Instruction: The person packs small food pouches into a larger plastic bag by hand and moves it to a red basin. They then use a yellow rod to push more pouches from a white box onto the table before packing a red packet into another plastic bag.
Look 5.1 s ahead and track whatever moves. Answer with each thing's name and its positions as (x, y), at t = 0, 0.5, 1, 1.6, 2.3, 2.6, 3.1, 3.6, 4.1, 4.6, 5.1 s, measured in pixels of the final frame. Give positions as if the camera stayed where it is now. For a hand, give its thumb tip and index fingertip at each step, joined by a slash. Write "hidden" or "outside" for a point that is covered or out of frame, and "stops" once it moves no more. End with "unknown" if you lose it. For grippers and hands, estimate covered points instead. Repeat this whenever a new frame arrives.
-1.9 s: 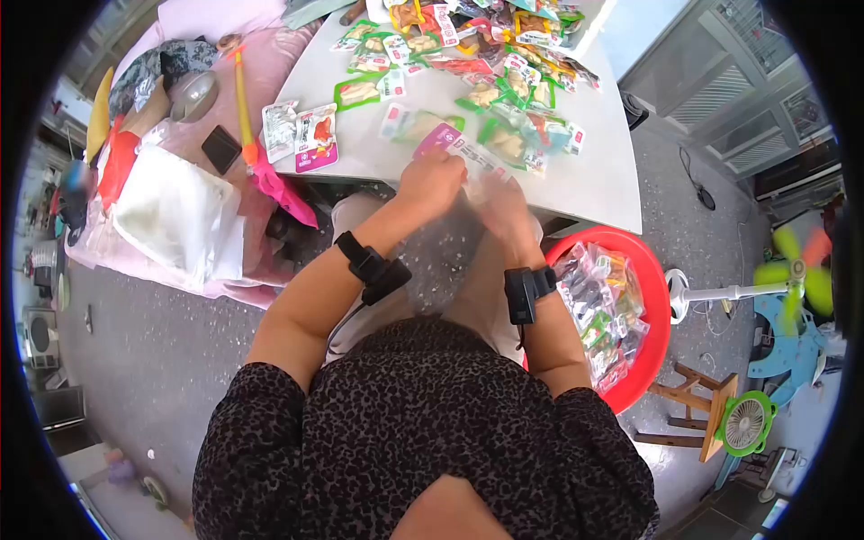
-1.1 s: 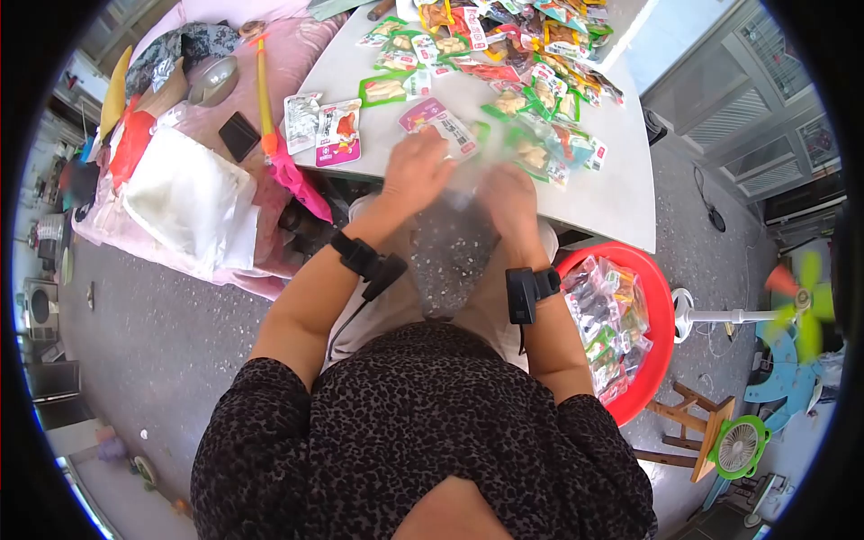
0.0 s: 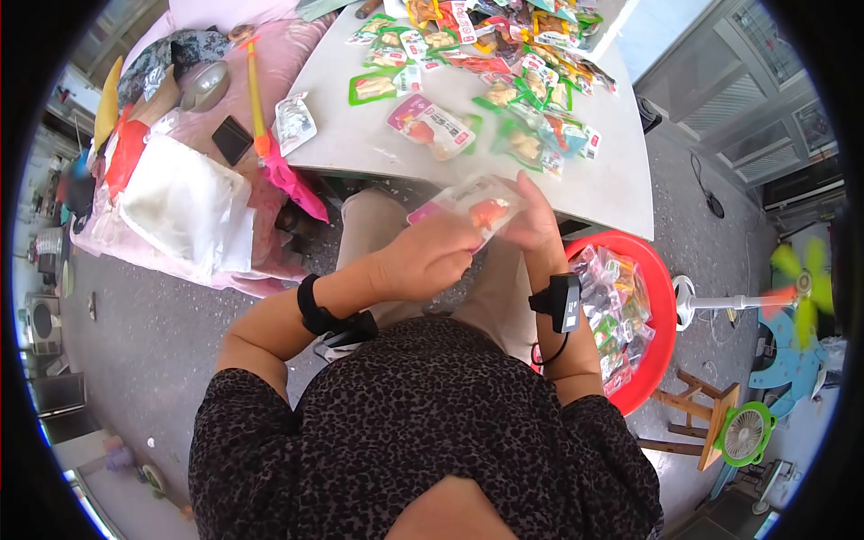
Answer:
clear plastic bag: (439, 139) (438, 140) (439, 141) (439, 141) (435, 149) (443, 155) (446, 146) (436, 149) (436, 149) (445, 154) (446, 155)
pink and white food pouch: (470, 209) (549, 191) (526, 185) (514, 153) (428, 146) stops
pink and white food pouch: (294, 123) (294, 123) (294, 123) (294, 123) (294, 123) (294, 123) (292, 115) (333, 113) (479, 203) (555, 204) (525, 189)
left hand: (461, 256)/(462, 254) (466, 195)/(454, 182) (470, 174)/(464, 174) (478, 172)/(475, 166) (470, 188)/(466, 183) (345, 147)/(329, 120) (301, 141)/(295, 137) (289, 116)/(297, 115) (445, 177)/(466, 167) (499, 188)/(488, 171) (487, 175)/(479, 173)
right hand: (523, 168)/(485, 174) (581, 206)/(579, 199) (561, 198)/(561, 191) (544, 169)/(544, 163) (476, 183)/(469, 176) (486, 176)/(479, 171) (498, 155)/(510, 136) (526, 154)/(531, 143) (524, 213)/(507, 201) (582, 218)/(576, 211) (551, 191)/(541, 188)

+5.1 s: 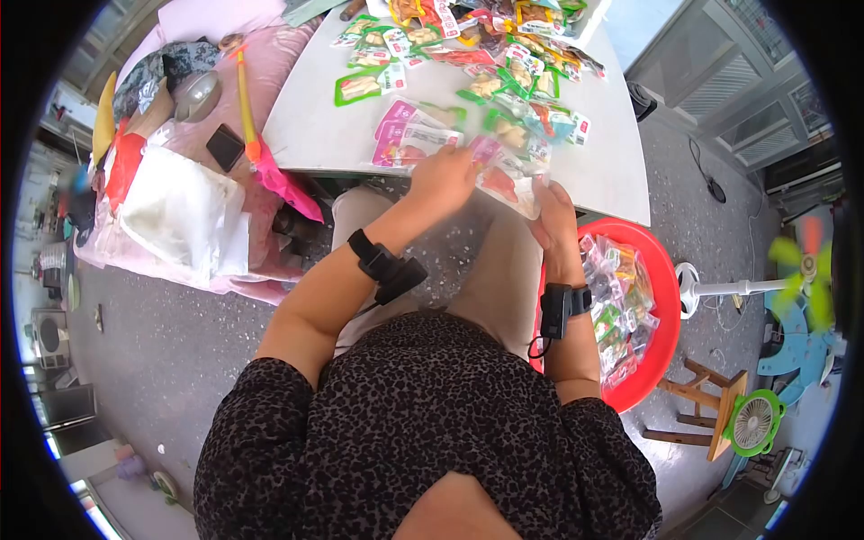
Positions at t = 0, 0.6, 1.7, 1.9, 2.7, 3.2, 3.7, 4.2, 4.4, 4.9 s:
clear plastic bag: (424, 148) (420, 140) (431, 123) (382, 150) (574, 271) (632, 331) (672, 355) (643, 321) hidden hidden
pink and white food pouch: (506, 177) (419, 138) hidden hidden hidden hidden hidden hidden hidden hidden
left hand: (469, 166)/(462, 164) (464, 180)/(462, 176) (397, 124)/(401, 113) (372, 93)/(382, 96) (418, 213)/(429, 213) (398, 225)/(400, 227) (395, 220)/(399, 222) (386, 215)/(388, 215) (333, 196)/(335, 196) (194, 210)/(182, 210)
right hand: (537, 179)/(527, 177) (469, 154)/(459, 145) (525, 152)/(531, 142) (515, 142)/(532, 111) (578, 276)/(576, 268) (628, 344)/(623, 348) (680, 380)/(680, 381) (641, 314)/(641, 314) (603, 255)/(601, 252) (520, 235)/(519, 227)

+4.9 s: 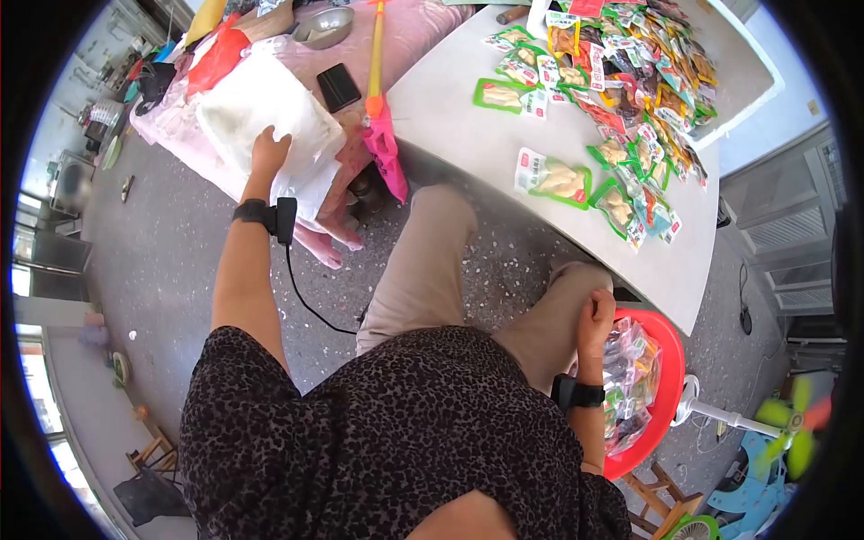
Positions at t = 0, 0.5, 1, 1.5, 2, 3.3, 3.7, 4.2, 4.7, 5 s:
clear plastic bag: hidden hidden (281, 120) (390, 98) (491, 169) (492, 157) (485, 145) (484, 141) (468, 140) (473, 142)
left hand: (286, 135)/(272, 129) (283, 138)/(281, 143) (276, 135)/(273, 141) (401, 150)/(400, 154) (500, 217)/(494, 222) (494, 192)/(499, 173) (501, 180)/(495, 179) (507, 165)/(503, 160) (508, 162)/(506, 163) (511, 178)/(510, 177)
right hand: (591, 301)/(594, 295) (590, 302)/(592, 296) (590, 302)/(593, 297) (566, 264)/(569, 257) (519, 212)/(510, 215) (512, 199)/(511, 202) (508, 184)/(509, 184) (569, 205)/(578, 188) (523, 207)/(535, 187) (557, 191)/(561, 181)

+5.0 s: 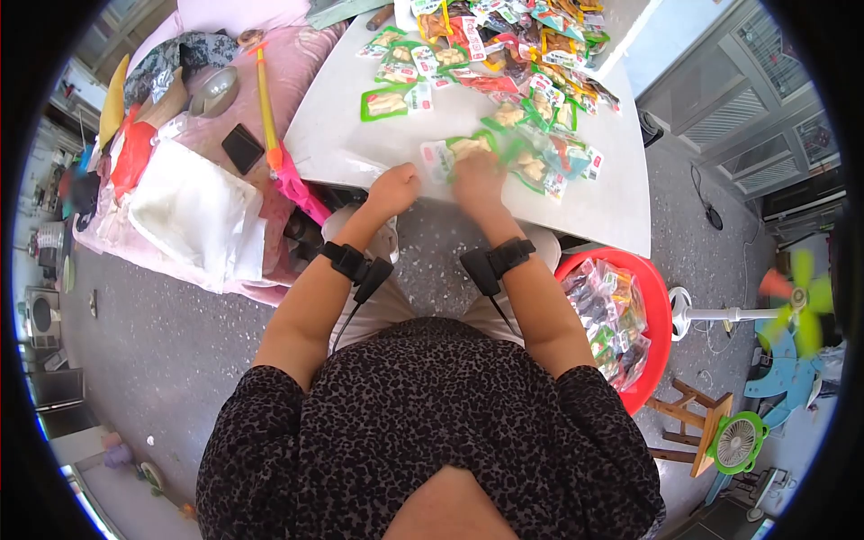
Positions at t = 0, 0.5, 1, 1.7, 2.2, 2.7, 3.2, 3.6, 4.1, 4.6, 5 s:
clear plastic bag: (367, 159) (360, 161) (367, 156) (381, 152) (390, 149) stops
green food pouch: (458, 153) (460, 145) (448, 162) (434, 146) (488, 175) (475, 190) (481, 179) (481, 182) (482, 186) (489, 194) (482, 195)
left hand: (412, 179)/(412, 178) (394, 164)/(396, 167) (411, 171)/(410, 172) (420, 176)/(417, 175) (424, 175)/(421, 178) (434, 177)/(431, 179) (432, 177)/(431, 180) (434, 179)/(432, 181) (434, 174)/(434, 178) (443, 176)/(430, 171) (434, 174)/(428, 171)
right hand: (462, 173)/(463, 162) (427, 172)/(436, 157) (487, 187)/(495, 170) (450, 168)/(453, 165) (513, 185)/(507, 164) (503, 197)/(493, 182) (512, 188)/(506, 170) (506, 191)/(502, 178) (505, 193)/(504, 184) (513, 195)/(512, 186) (507, 188)/(504, 180)

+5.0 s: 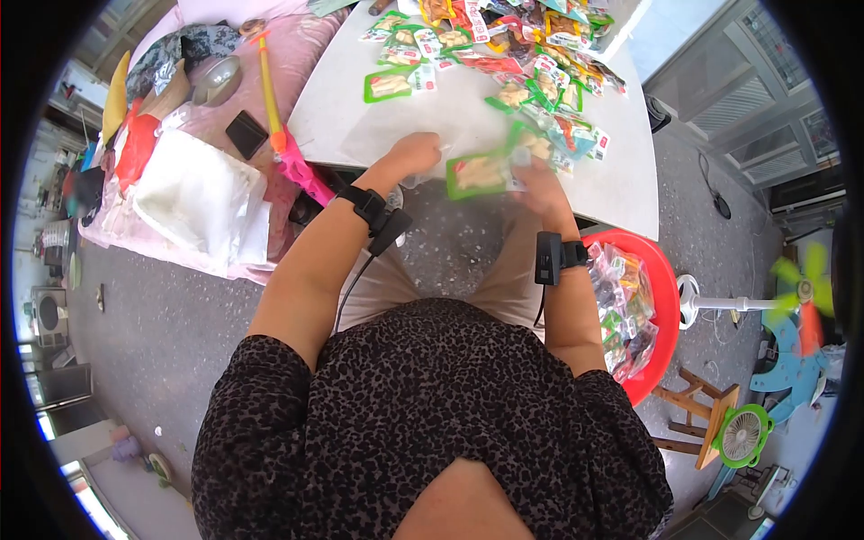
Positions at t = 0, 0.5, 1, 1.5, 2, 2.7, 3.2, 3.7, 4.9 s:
clear plastic bag: (394, 135) (394, 137) (403, 138) (403, 136) (412, 137) (428, 144) (421, 141) (412, 133) (414, 141)
green food pouch: (487, 173) (477, 168) (471, 164) (474, 148) (424, 134) (415, 135) (408, 131) (392, 122) (409, 133)
green food pouch: (400, 82) (400, 82) (400, 82) (400, 82) (400, 82) (400, 82) (403, 69) (477, 126) (494, 167)
left hand: (438, 153)/(432, 150) (441, 155)/(435, 155) (437, 152)/(434, 153) (434, 151)/(435, 154) (451, 156)/(445, 158) (399, 109)/(390, 97) (384, 88)/(389, 77) (445, 137)/(457, 119) (440, 161)/(439, 164)
right hand: (512, 166)/(509, 158) (504, 172)/(501, 164) (499, 172)/(496, 164) (496, 158)/(496, 152) (460, 158)/(457, 160) (481, 147)/(484, 139) (477, 155)/(479, 143) (511, 133)/(491, 130) (519, 178)/(516, 164)

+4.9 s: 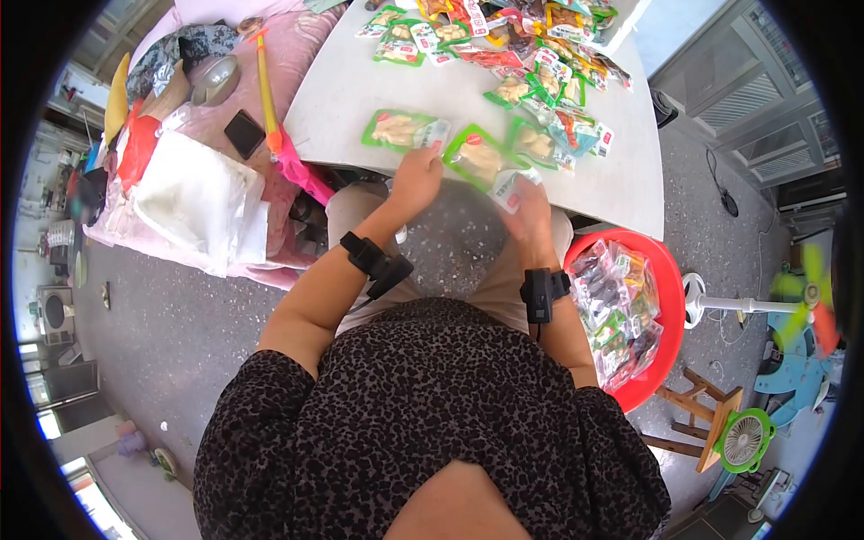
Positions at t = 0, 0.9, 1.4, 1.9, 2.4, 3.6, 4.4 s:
green food pouch: (490, 166) (405, 145) (388, 138) (395, 139) (385, 141) stops
green food pouch: (405, 53) (405, 53) (405, 53) (405, 53) (417, 50) (463, 168) (515, 179)
left hand: (435, 160)/(434, 162) (451, 162)/(446, 161) (446, 153)/(442, 149) (378, 70)/(380, 68) (391, 59)/(394, 57) (440, 145)/(437, 138) (448, 175)/(439, 163)
right hand: (517, 177)/(515, 162) (449, 149)/(439, 142) (447, 151)/(446, 152) (482, 147)/(483, 139) (481, 148)/(483, 140) (489, 181)/(487, 171) (536, 195)/(537, 179)

